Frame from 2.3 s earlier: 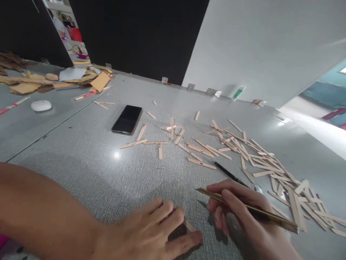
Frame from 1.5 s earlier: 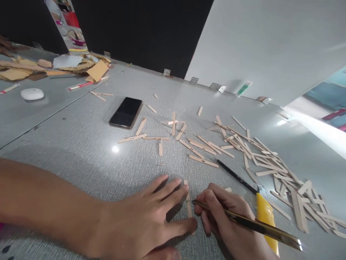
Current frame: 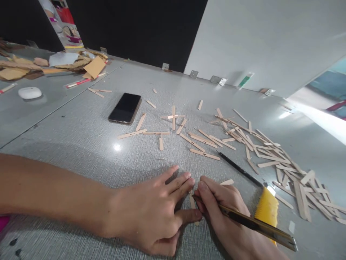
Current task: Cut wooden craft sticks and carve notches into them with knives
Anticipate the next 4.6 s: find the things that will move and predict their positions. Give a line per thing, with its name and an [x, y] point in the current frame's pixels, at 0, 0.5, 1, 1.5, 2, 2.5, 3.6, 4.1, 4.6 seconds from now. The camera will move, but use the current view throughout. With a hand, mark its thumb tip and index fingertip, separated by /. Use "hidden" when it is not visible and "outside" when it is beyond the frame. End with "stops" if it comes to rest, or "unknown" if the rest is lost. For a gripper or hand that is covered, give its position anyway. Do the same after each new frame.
slim gold craft knife: [239, 218] [241, 220] [228, 234] [238, 217] [236, 220] [236, 204] [239, 215] [238, 214] [238, 208]
left hand: [182, 237]/[203, 208] [181, 235]/[202, 209] [183, 240]/[199, 204] [183, 238]/[199, 204] [183, 239]/[200, 206] [183, 239]/[202, 206] [177, 233]/[202, 215] [179, 231]/[203, 212] [178, 235]/[202, 211]
right hand: [197, 183]/[205, 209] [199, 180]/[208, 209] [197, 191]/[203, 213] [200, 186]/[206, 211] [201, 183]/[205, 210] [196, 176]/[207, 204] [201, 199]/[206, 218] [203, 201]/[205, 218] [197, 197]/[195, 209]

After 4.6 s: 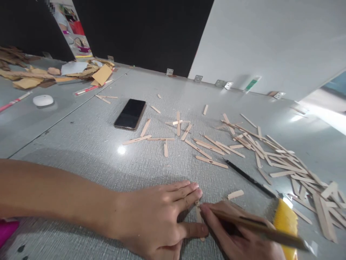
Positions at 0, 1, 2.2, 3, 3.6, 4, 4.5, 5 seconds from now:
slim gold craft knife: [250, 225] [246, 218] [250, 235] [247, 230] [247, 234] [243, 220] [253, 232] [254, 240]
wooden craft stick: [198, 214] [198, 213] [197, 210] [197, 211] [196, 210] [197, 210] [195, 217] [191, 221]
left hand: [184, 251]/[209, 225] [183, 248]/[208, 224] [186, 242]/[210, 221] [187, 248]/[209, 216] [186, 247]/[210, 217] [185, 250]/[211, 220] [179, 243]/[207, 238] outside/[197, 203]
right hand: [204, 209]/[202, 223] [206, 206]/[199, 211] [202, 192]/[210, 222] [199, 192]/[211, 221] [198, 191]/[211, 220] [199, 188]/[209, 217] [200, 197]/[213, 224] [202, 202]/[214, 233]

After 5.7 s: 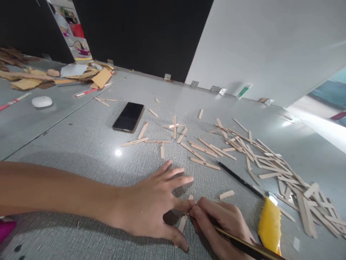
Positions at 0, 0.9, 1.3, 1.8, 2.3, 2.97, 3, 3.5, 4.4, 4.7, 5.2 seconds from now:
slim gold craft knife: [235, 241] [233, 232] [234, 231] [236, 243] [229, 246] [249, 237] [249, 235] [238, 233] [234, 228] [237, 229] [238, 233]
wooden craft stick: [184, 220] [183, 220] [183, 220] [183, 220] [183, 220] [187, 211] [187, 212] [190, 215] stops
left hand: [188, 256]/[200, 209] [187, 254]/[193, 215] [186, 254]/[197, 213] [187, 256]/[196, 216] [187, 257]/[196, 219] [189, 217]/[191, 185] [188, 211]/[190, 188] outside/[203, 234] [182, 255]/[200, 224] [182, 255]/[201, 226] [180, 256]/[201, 226]
right hand: [190, 207]/[203, 231] [190, 206]/[195, 226] [192, 206]/[201, 227] [188, 210]/[199, 232] [190, 206]/[199, 235] [203, 193]/[207, 223] [204, 192]/[207, 222] [196, 193]/[200, 223] [193, 195]/[199, 222] [195, 191]/[202, 222] [194, 192]/[201, 222]

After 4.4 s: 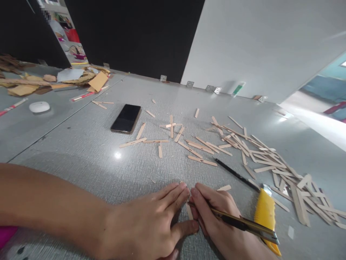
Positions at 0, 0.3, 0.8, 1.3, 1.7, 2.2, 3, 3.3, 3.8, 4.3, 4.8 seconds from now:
slim gold craft knife: [230, 220] [233, 220] [234, 224] [230, 220] [232, 218] [228, 228] [230, 220] [229, 214] stops
right hand: [191, 190]/[197, 217] [193, 187]/[200, 216] [192, 188]/[199, 216] [192, 189]/[198, 216] [192, 187]/[199, 213] [191, 195]/[200, 217] [193, 188]/[197, 215] [195, 189]/[195, 210] [191, 188]/[198, 213] stops

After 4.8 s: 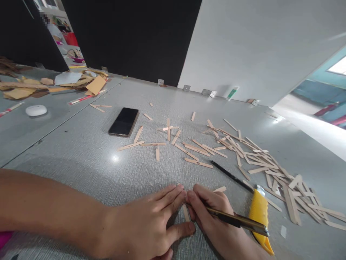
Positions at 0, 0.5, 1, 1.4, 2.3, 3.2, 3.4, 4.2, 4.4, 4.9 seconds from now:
slim gold craft knife: [223, 216] [225, 216] [226, 228] [228, 221] [225, 227] [223, 207] [216, 194] [217, 212] [221, 205] [214, 193]
right hand: [188, 190]/[195, 214] [188, 191]/[196, 215] [186, 198]/[197, 219] [188, 193]/[197, 217] [187, 192]/[197, 215] [184, 196]/[190, 211] [191, 203]/[189, 208] [190, 204]/[200, 223] [191, 200]/[197, 215] [193, 199]/[191, 211]

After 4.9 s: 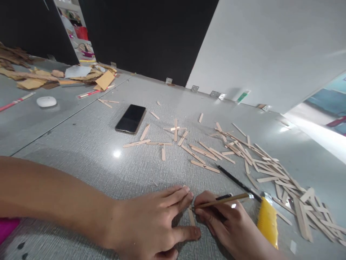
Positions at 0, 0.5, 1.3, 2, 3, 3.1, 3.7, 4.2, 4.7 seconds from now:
slim gold craft knife: [222, 201] [219, 196] [220, 207] [220, 198] [238, 223] [236, 225] [231, 215] [228, 212] [226, 212]
left hand: [181, 253]/[203, 232] [180, 254]/[202, 233] [177, 254]/[202, 233] [180, 252]/[202, 232] [174, 250]/[203, 233] [172, 250]/[201, 233] [177, 250]/[200, 231] [178, 250]/[200, 233] [174, 246]/[199, 232]
right hand: [199, 204]/[196, 216] [196, 201]/[193, 214] [199, 208]/[195, 215] [198, 204]/[199, 218] [195, 194]/[200, 218] [195, 195]/[200, 219] [195, 195]/[201, 215] [195, 191]/[204, 215] [196, 193]/[197, 210]

